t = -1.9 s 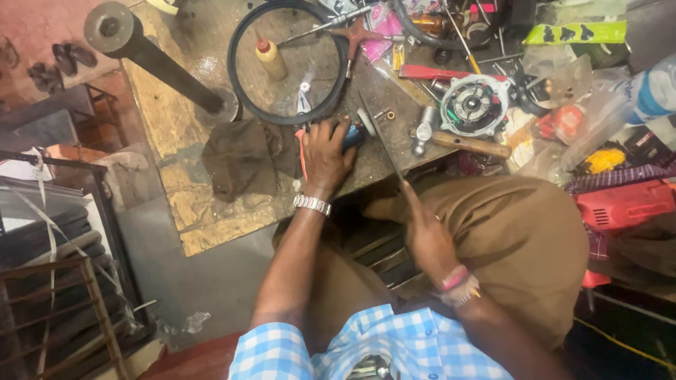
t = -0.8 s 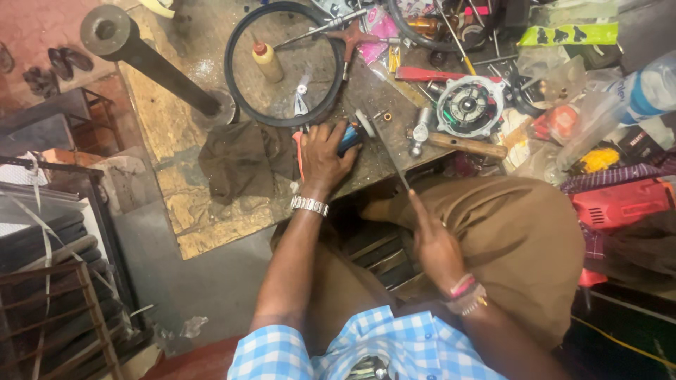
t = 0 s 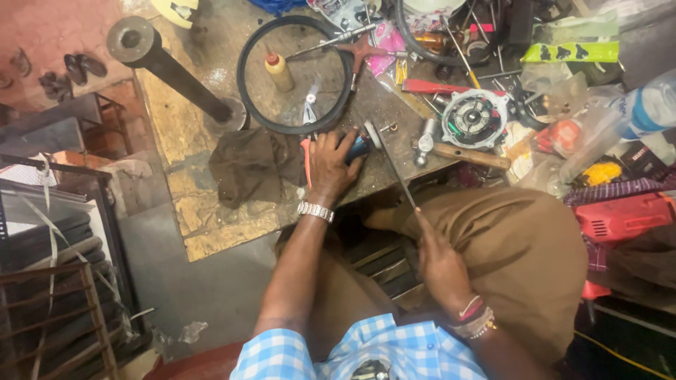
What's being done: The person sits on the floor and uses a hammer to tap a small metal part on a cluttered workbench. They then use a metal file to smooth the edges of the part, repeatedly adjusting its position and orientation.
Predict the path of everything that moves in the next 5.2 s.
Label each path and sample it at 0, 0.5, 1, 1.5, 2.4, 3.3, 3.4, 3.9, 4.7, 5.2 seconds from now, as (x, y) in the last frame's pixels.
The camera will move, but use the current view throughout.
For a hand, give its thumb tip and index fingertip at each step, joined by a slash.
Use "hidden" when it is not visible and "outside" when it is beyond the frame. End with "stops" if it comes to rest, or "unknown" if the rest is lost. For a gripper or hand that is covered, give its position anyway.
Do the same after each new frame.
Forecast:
long flat metal file: (405, 188) (409, 163) (275, 169) (262, 166) stops
right hand: (423, 238)/(421, 206) (425, 226)/(425, 190) (273, 197)/(282, 173) (350, 168)/(339, 153) (387, 131)/(386, 125) (406, 103)/(404, 98) (405, 103)/(411, 96) (386, 126)/(394, 120) (268, 216)/(265, 200) (256, 202)/(262, 163)

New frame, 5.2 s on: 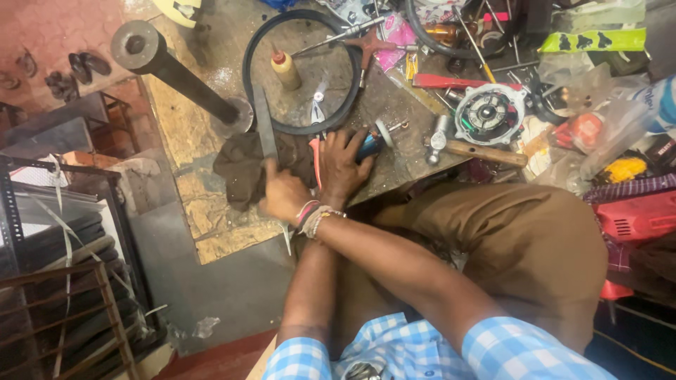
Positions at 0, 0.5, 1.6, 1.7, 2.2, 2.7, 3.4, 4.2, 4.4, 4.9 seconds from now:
long flat metal file: (271, 164) (324, 192) (420, 183) (416, 176) (434, 176) (421, 186) (435, 176) (415, 179) (428, 179) (408, 149)
right hand: (265, 202)/(271, 162) (346, 252)/(349, 192) (432, 233)/(433, 193) (425, 222)/(427, 181) (437, 231)/(445, 197) (429, 233)/(433, 196) (443, 232)/(448, 194) (423, 220)/(427, 186) (433, 229)/(439, 196) (415, 193)/(419, 157)

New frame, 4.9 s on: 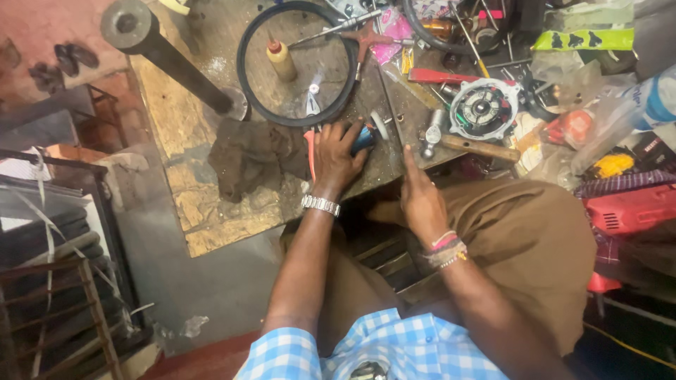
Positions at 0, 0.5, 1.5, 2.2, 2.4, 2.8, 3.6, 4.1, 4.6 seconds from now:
long flat metal file: (401, 139) (418, 166) (411, 168) (416, 166) (413, 173) (407, 163) (409, 171) (417, 162) (416, 181)
right hand: (408, 184)/(412, 147) (423, 212)/(430, 176) (418, 210)/(422, 174) (426, 214)/(430, 176) (425, 223)/(428, 184) (418, 211)/(420, 170) (415, 211)/(419, 170) (426, 211)/(429, 172) (428, 226)/(431, 185)

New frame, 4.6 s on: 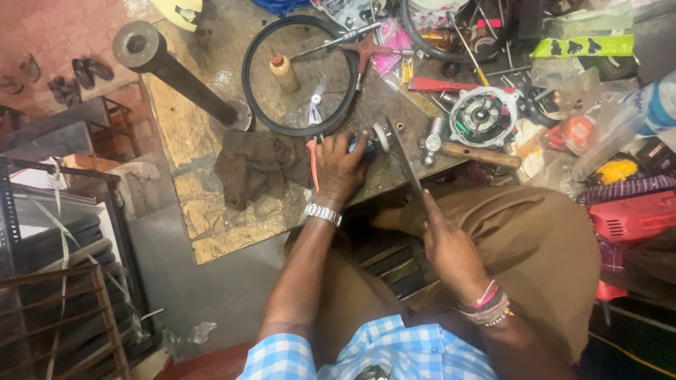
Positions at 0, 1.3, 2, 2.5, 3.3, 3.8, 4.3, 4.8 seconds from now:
long flat metal file: (416, 186) (427, 182) (410, 177) (425, 186) (439, 179) (430, 180) stops
right hand: (429, 230)/(431, 190) (436, 229)/(441, 194) (421, 222)/(423, 182) (436, 232)/(438, 196) (445, 225)/(452, 192) (440, 225)/(445, 193) stops

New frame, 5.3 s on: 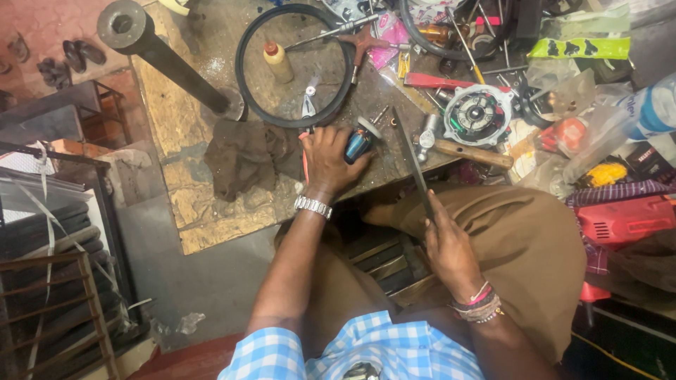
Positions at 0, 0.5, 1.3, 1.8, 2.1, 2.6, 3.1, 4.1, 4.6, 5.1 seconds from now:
long flat metal file: (419, 178) (419, 177) (416, 178) (414, 179) (412, 179) (397, 149) (424, 172) (404, 168) (418, 172) (397, 160)
right hand: (429, 223)/(433, 191) (428, 223)/(432, 192) (426, 224)/(431, 191) (426, 224)/(427, 192) (428, 227)/(425, 191) (411, 193)/(405, 155) (436, 219)/(437, 181) (419, 212)/(414, 173) (432, 227)/(432, 188) (413, 208)/(409, 170)

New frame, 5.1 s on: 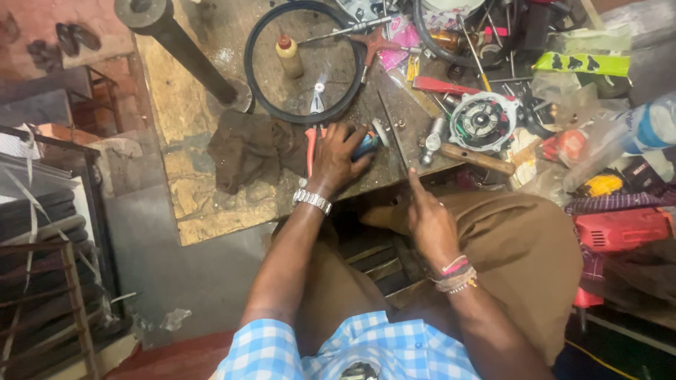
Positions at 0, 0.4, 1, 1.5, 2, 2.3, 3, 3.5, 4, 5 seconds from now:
long flat metal file: (404, 160) (415, 177) (420, 178) (404, 156) (416, 177) (417, 161) (405, 161) (414, 177) (423, 178) (405, 168)
right hand: (417, 209)/(416, 171) (426, 226)/(428, 189) (432, 227)/(432, 189) (414, 201)/(414, 168) (425, 222)/(427, 187) (422, 206)/(427, 173) (415, 209)/(415, 172) (424, 222)/(425, 185) (428, 226)/(431, 193) (408, 206)/(412, 173)

